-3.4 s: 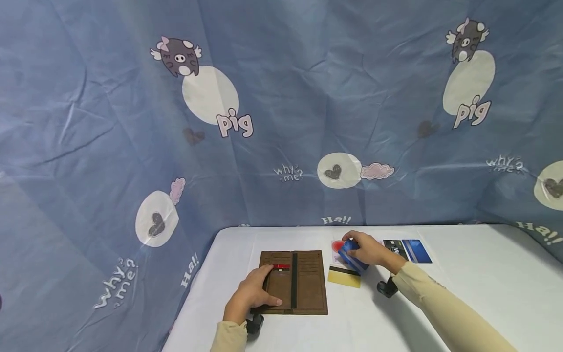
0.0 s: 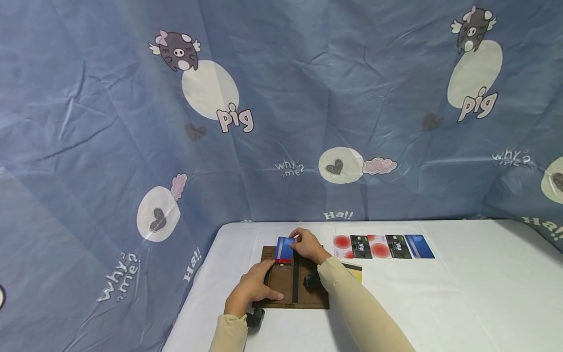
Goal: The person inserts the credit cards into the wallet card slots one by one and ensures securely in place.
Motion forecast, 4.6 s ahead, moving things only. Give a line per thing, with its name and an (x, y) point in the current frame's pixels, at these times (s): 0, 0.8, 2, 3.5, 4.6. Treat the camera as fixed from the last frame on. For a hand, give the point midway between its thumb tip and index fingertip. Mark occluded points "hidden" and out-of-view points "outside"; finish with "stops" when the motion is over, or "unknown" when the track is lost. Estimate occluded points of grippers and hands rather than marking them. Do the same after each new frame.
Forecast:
right hand: (284, 243) (283, 248) (284, 247) (280, 254) (279, 258)

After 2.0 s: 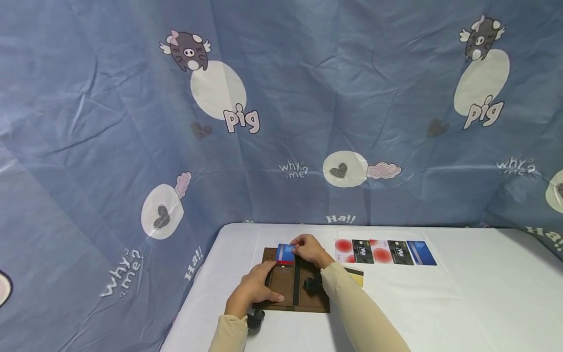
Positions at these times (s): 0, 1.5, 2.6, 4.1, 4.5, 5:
right hand: (286, 248) (281, 255) (281, 260) (281, 260) (279, 257) (294, 249)

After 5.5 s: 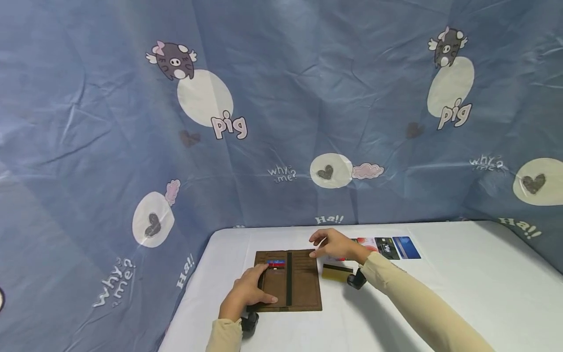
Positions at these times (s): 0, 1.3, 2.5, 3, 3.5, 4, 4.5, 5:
right hand: (305, 248) (326, 258) (332, 264) (331, 268) (330, 275) (332, 276) (329, 272) (329, 256)

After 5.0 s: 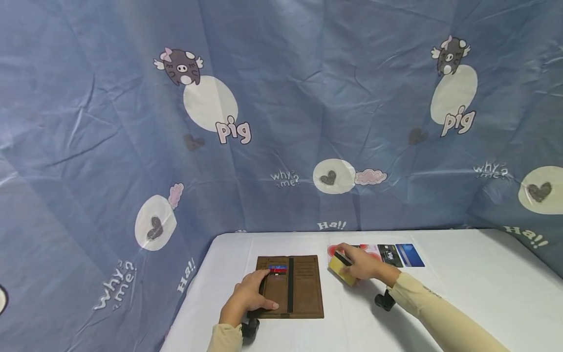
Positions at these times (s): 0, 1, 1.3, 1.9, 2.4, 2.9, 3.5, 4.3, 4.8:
gold card with black stripe: (343, 269) (316, 246) (307, 241) (293, 247) (287, 248) (283, 250) (281, 251) stops
right hand: (331, 261) (308, 237) (299, 234) (289, 237) (284, 240) (280, 243) (279, 243) (280, 248) (278, 250)

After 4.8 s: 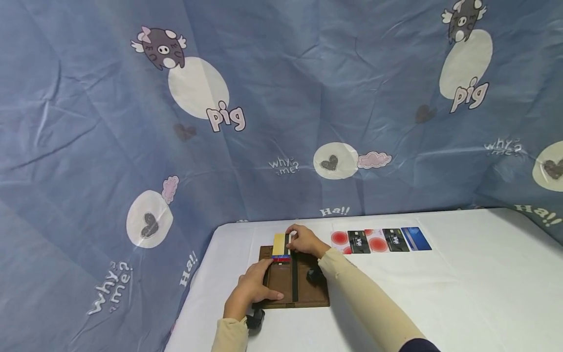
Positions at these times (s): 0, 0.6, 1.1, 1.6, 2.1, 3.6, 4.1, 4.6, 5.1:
right hand: (280, 241) (280, 248) (279, 247) (279, 249) (279, 248) (279, 257) (279, 257) (278, 258) (290, 251)

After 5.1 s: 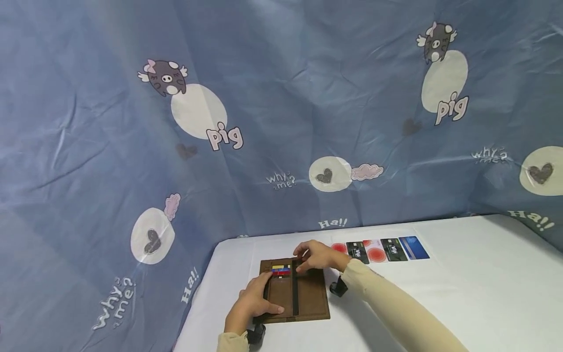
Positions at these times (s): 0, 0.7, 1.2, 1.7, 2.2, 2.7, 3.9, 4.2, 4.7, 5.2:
right hand: (290, 263) (317, 252) (339, 250) (355, 250) (343, 251) (335, 249) (327, 250) stops

